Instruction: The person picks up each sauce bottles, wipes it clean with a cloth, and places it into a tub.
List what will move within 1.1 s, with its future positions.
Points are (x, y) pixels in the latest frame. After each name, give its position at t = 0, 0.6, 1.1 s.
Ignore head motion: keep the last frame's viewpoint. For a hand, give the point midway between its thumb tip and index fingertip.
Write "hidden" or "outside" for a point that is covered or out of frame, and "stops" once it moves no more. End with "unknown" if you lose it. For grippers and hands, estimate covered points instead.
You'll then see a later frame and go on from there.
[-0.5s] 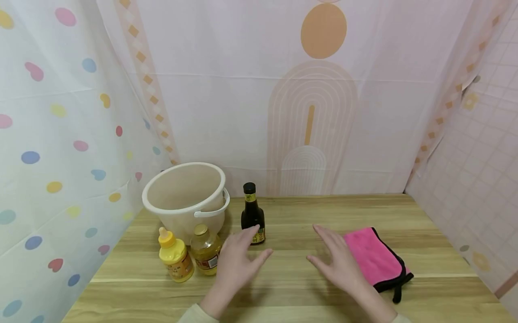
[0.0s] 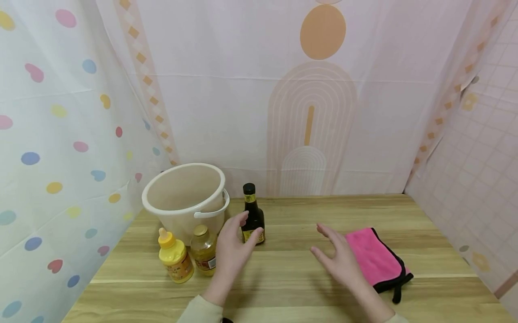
left hand: (244, 220) (239, 205) (238, 193)
right hand: (302, 235) (314, 227) (325, 224)

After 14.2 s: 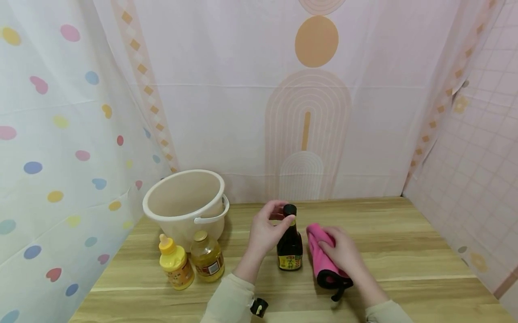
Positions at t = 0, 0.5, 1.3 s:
right hand: (307, 235) (315, 227) (318, 226)

